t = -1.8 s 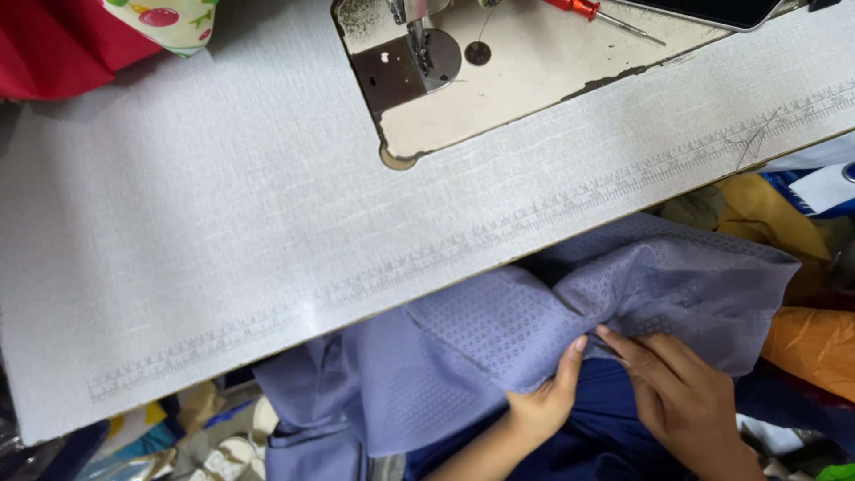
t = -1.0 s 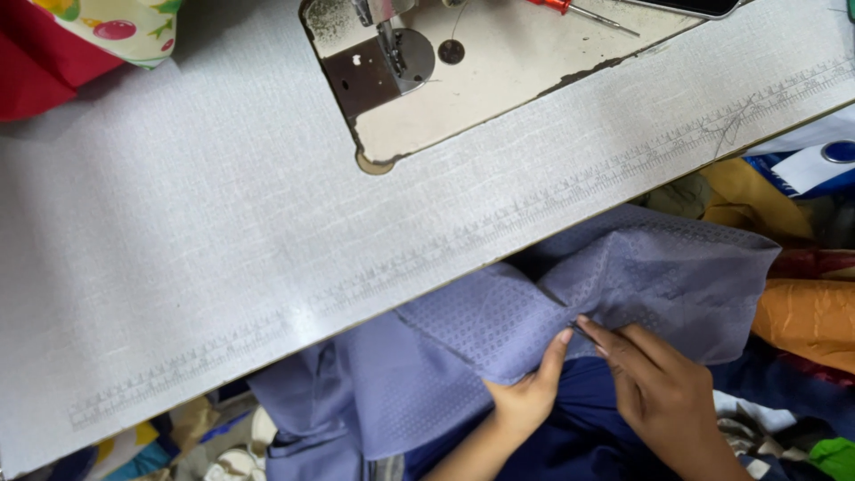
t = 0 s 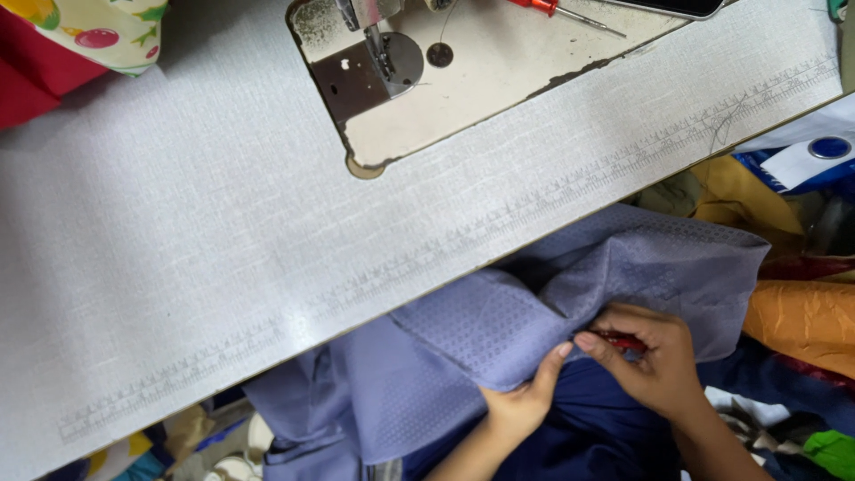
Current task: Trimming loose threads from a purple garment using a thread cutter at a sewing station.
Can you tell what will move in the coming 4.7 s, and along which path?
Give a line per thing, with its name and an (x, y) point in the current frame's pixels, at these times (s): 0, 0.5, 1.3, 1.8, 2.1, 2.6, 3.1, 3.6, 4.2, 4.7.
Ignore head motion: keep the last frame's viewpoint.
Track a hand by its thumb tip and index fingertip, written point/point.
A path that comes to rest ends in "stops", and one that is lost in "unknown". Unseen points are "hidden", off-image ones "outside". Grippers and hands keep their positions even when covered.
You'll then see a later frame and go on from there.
red thread cutter: (620, 342) (617, 339) (621, 335) (619, 340) (611, 331) hidden hidden hidden hidden (648, 327)
left hand: (565, 347)/(551, 333) (563, 343)/(550, 329) (573, 351)/(561, 334) (583, 354)/(570, 326) (588, 355)/(569, 320) (600, 352)/(577, 313) (590, 344)/(574, 321) (587, 348)/(561, 316) (586, 349)/(559, 315) (586, 347)/(576, 331)
right hand: (579, 338)/(587, 348) (572, 331)/(586, 346) (577, 341)/(585, 335) (580, 352)/(615, 335) (608, 340)/(641, 323) (632, 325)/(667, 343) (631, 311)/(662, 332) (618, 312)/(651, 335) (611, 328)/(645, 336) (613, 345)/(650, 311)

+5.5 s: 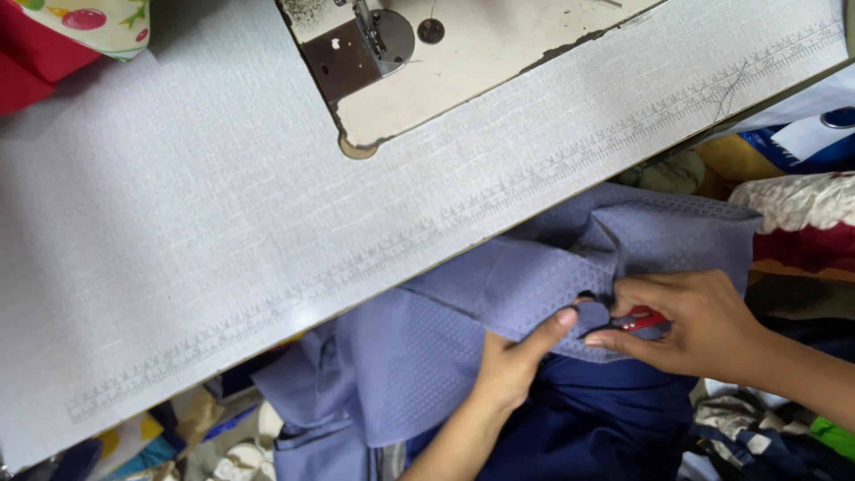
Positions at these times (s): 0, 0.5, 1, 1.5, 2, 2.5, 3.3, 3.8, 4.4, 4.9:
purple patterned fabric: (488, 297) (490, 296) (490, 302) (486, 304) (487, 307) (469, 319) (471, 320) (477, 323) (488, 321) (477, 310)
red thread cutter: (639, 319) (649, 330) (662, 331) (662, 321) (668, 331) (652, 338) (643, 349) (630, 353) hidden hidden
left hand: (574, 316)/(569, 295) (562, 336)/(560, 309) (573, 340)/(574, 322) (567, 336)/(563, 325) (575, 336)/(577, 314) (567, 340)/(573, 338) (573, 334)/(576, 319) (578, 335)/(572, 326) (605, 327)/(607, 306) (579, 310)/(576, 291)
right hand: (594, 345)/(622, 317) (598, 341)/(644, 334) (608, 342)/(654, 333) (610, 338)/(648, 327) (615, 346)/(655, 327) (599, 342)/(635, 344) (594, 351)/(620, 342) (592, 342)/(615, 342) (620, 327)/(639, 343) (653, 342)/(678, 299)

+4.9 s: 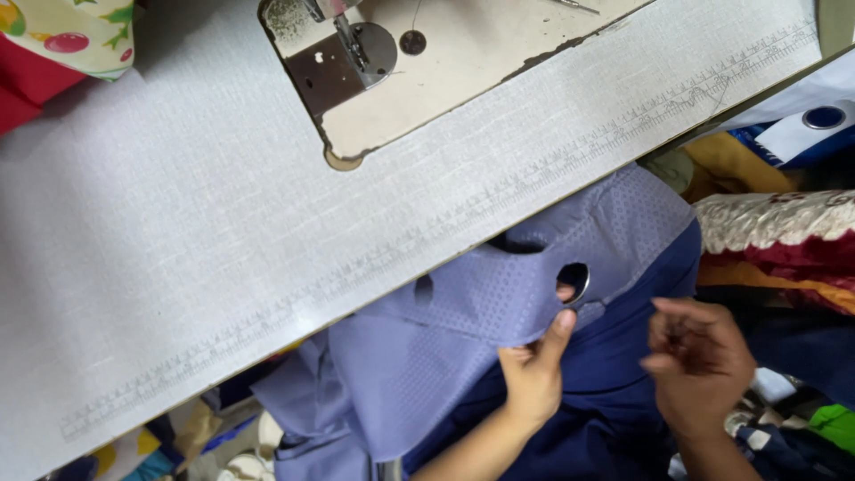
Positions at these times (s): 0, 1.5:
left hand: (568, 315)/(565, 297) (551, 396)/(514, 348)
right hand: (642, 346)/(666, 302) (701, 232)/(710, 184)

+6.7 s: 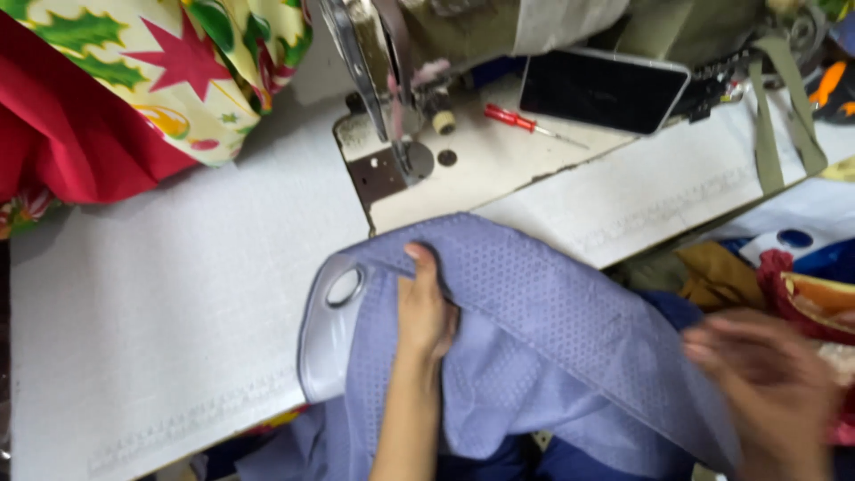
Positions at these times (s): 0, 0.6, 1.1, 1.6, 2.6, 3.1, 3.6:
left hand: (408, 247)/(426, 219) (487, 282)/(476, 256) (489, 288)/(484, 265) (486, 291)/(477, 266) (463, 272)/(455, 245) stops
right hand: (693, 352)/(712, 321) (590, 296)/(605, 269) (582, 306)/(598, 278) (573, 313)/(588, 283) (615, 316)/(614, 299) (572, 327)/(569, 326) (730, 259)/(738, 240)

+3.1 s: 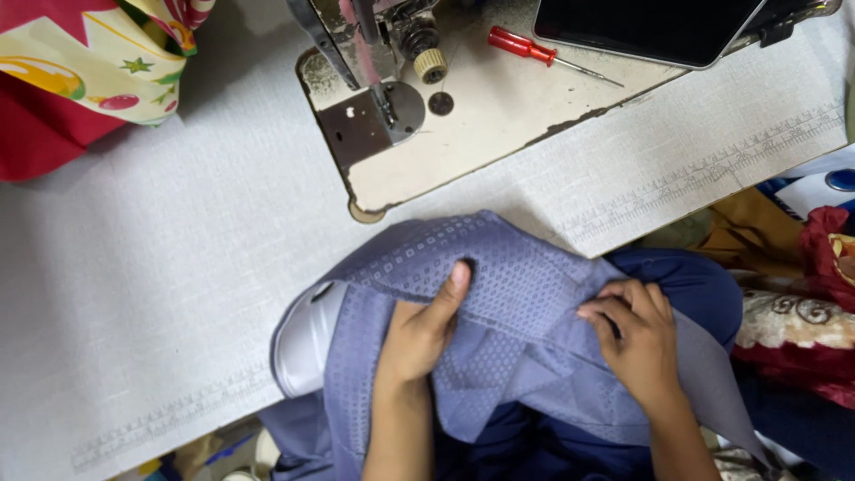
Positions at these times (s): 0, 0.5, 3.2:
right hand: (587, 312)/(583, 309) (786, 234)/(801, 213) (705, 259)/(743, 229)

